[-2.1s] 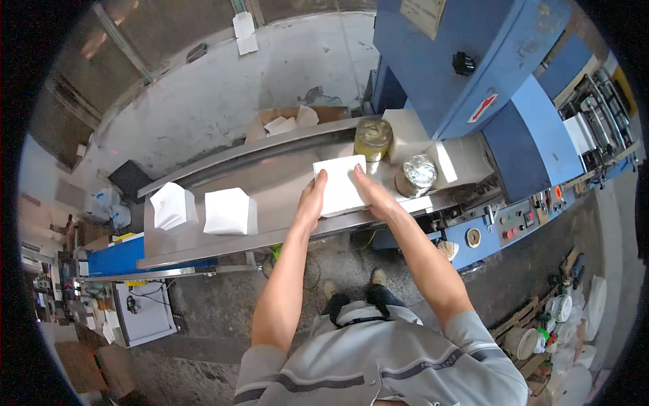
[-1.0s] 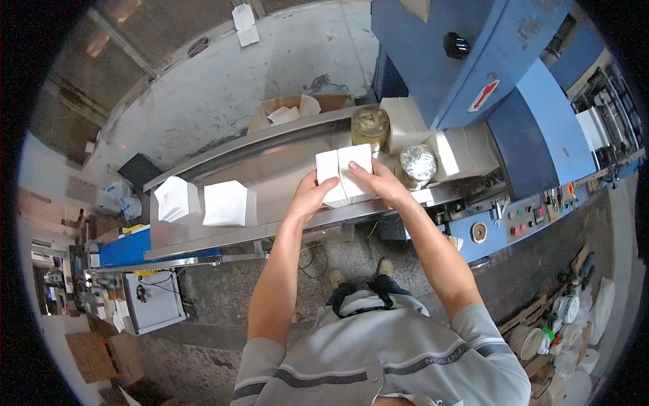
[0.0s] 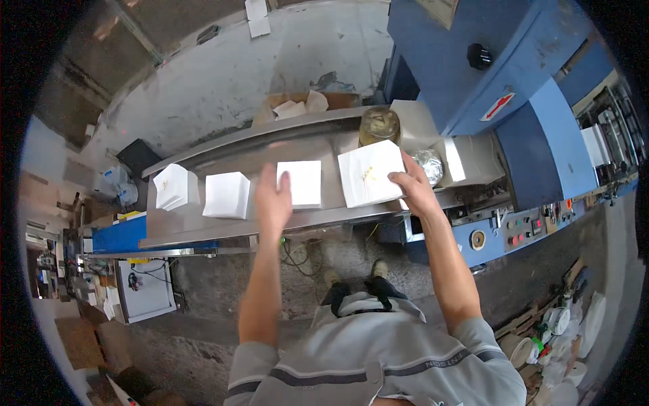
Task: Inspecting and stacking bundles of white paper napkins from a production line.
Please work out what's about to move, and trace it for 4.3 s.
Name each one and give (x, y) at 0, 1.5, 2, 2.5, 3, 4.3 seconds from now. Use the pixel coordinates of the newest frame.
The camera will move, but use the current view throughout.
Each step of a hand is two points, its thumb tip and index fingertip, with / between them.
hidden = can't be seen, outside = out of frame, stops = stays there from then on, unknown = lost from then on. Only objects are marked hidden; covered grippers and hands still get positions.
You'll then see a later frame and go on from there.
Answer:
white napkin bundle with gold logo: (371, 174) (359, 180) (338, 181) (311, 158) (303, 152) (285, 156)
small bundle of white napkins: hidden (308, 197) (291, 195) (266, 178) (257, 171) (245, 169)
left hand: (289, 174)/(276, 166) (324, 170)/(351, 159) (308, 172)/(336, 161) (281, 158)/(304, 146) (273, 146)/(295, 134) (267, 153)/(288, 142)
right hand: (394, 177)/(390, 149) (368, 179)/(375, 156) (338, 178)/(349, 158) (316, 147)/(319, 134) (317, 140)/(316, 129) (281, 149)/(289, 136)

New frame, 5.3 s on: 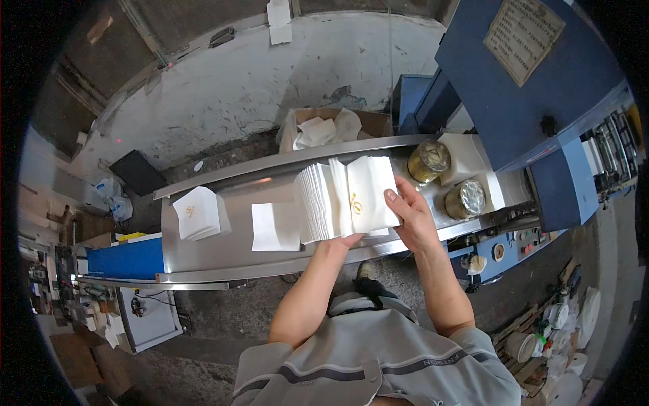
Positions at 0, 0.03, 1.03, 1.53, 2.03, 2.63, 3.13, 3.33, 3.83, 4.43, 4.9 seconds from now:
white napkin bundle with gold logo: (372, 194) (373, 194) (386, 197) (399, 189) (419, 182) (425, 195) (385, 193) (388, 197) (404, 204) (425, 223) (432, 224)
small bundle of white napkins: (322, 201) (322, 201) (367, 189) (361, 181) (322, 135) (336, 127) (336, 127) (336, 127) hidden hidden hidden
left hand: (338, 184)/(361, 173) (339, 184)/(362, 173) (379, 197)/(362, 179) (369, 191)/(364, 178) (314, 135)/(308, 121) (343, 125)/(345, 130) (380, 192)/(378, 179) (382, 195)/(379, 182) (396, 201)/(392, 188) (405, 231)/(397, 200) (407, 237)/(399, 214)
right hand: (392, 192)/(385, 174) (392, 192)/(385, 174) (392, 196)/(399, 176) (404, 192)/(413, 170) (442, 185)/(439, 172) (448, 199)/(441, 185) (426, 191)/(412, 178) (417, 204)/(415, 181) (432, 211)/(424, 200) (461, 218)/(451, 199) (468, 216)/(461, 192)

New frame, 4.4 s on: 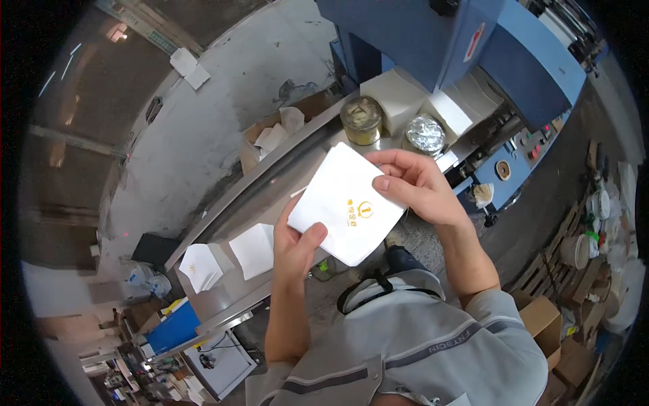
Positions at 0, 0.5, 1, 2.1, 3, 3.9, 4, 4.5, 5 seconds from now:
white napkin bundle with gold logo: (347, 204) (353, 202) (345, 196) (358, 201) (347, 195) (371, 214) (358, 216) (302, 268) (279, 297)
left hand: (325, 223)/(317, 190) (334, 227)/(324, 203) (328, 220)/(319, 201) (349, 216)/(345, 204) (333, 198)/(337, 188) (361, 225)/(362, 215) (348, 238)/(348, 226) (289, 291)/(294, 278) (262, 304)/(273, 295)
right hand: (380, 181)/(366, 163) (383, 177)/(368, 151) (374, 167)/(360, 146) (381, 200)/(372, 192) (375, 164)/(364, 166) (385, 205)/(381, 193) (369, 206)/(366, 194) (315, 260)/(314, 244) (287, 295)/(290, 279)

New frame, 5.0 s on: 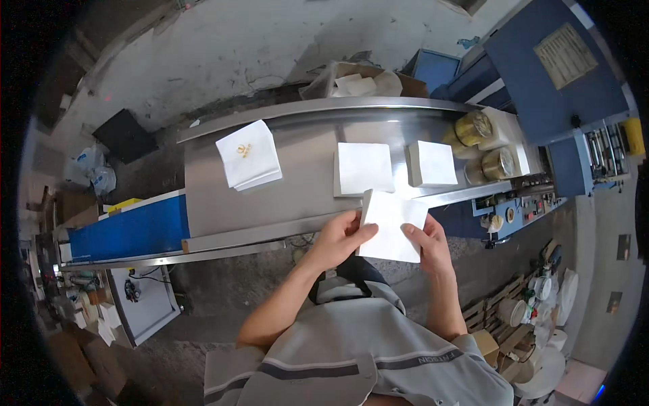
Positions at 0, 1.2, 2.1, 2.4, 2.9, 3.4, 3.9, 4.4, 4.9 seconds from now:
white napkin bundle with gold logo: (392, 225) (368, 165) (369, 165) (368, 165) (371, 166) (381, 166) (373, 166) (362, 153) (496, 130)
left hand: (377, 226)/(378, 222) (346, 168)/(338, 160) (346, 169)/(338, 160) (337, 162)/(333, 162) (341, 160)/(343, 167) (353, 156)/(352, 167) (345, 158)/(340, 163) (349, 169)/(335, 146) (420, 154)/(407, 150)
right hand: (410, 225)/(407, 211) (390, 167)/(394, 155) (390, 167)/(396, 154) (391, 168)/(396, 155) (394, 169)/(397, 155) (397, 169)/(398, 157) (393, 169)/(396, 156) (400, 172)/(409, 150) (515, 151)/(517, 144)

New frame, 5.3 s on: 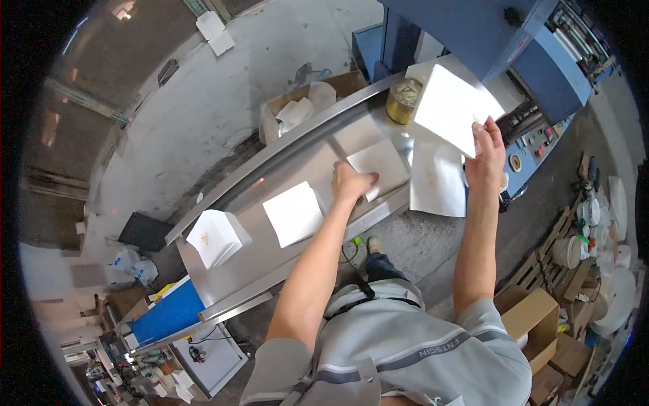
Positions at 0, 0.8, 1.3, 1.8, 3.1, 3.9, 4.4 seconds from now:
white napkin bundle: (378, 168) (276, 200) (268, 208) (281, 184) (277, 191) (273, 203) (273, 203)
white napkin bundle with gold logo: (453, 112) (394, 57) (374, 168) (367, 169) stops
left hand: (378, 174)/(360, 173) (271, 205)/(269, 195) (265, 212)/(267, 201) (318, 223)/(296, 190) (300, 215)/(292, 180) (296, 202)/(293, 186) (297, 202)/(296, 184)
right hand: (480, 126)/(484, 115) (432, 74)/(442, 62) (392, 149)/(395, 133) (318, 202)/(313, 181) (309, 200)/(307, 181) (312, 204)/(309, 191) (318, 204)/(313, 190)

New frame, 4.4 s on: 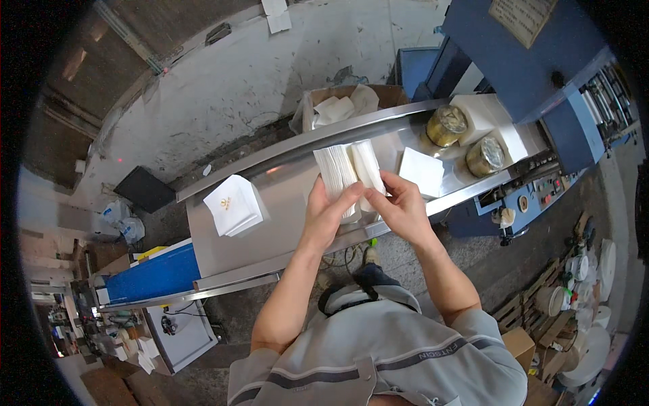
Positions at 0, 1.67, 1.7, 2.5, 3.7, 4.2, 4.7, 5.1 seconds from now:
white napkin bundle: (339, 176) (324, 193) (328, 192) (344, 194) (342, 195) (342, 196) (343, 195) (332, 184)
plain white napkin stack: (335, 220) (335, 220) (335, 220) (315, 198) (316, 199) (317, 200) (318, 199) (303, 187)
left hand: (356, 183)/(351, 168) (303, 196)/(299, 196) (305, 195)/(302, 196) (326, 197)/(314, 191) (339, 216)/(315, 188) (341, 229)/(300, 184) (311, 196)/(292, 190) (313, 194)/(319, 188)
right hand: (373, 190)/(367, 176) (403, 173)/(412, 156) (389, 177)/(398, 158) (361, 179)/(355, 172) (344, 199)/(345, 183) (352, 199)/(347, 190) (344, 201)/(343, 189) (313, 229)/(333, 188)

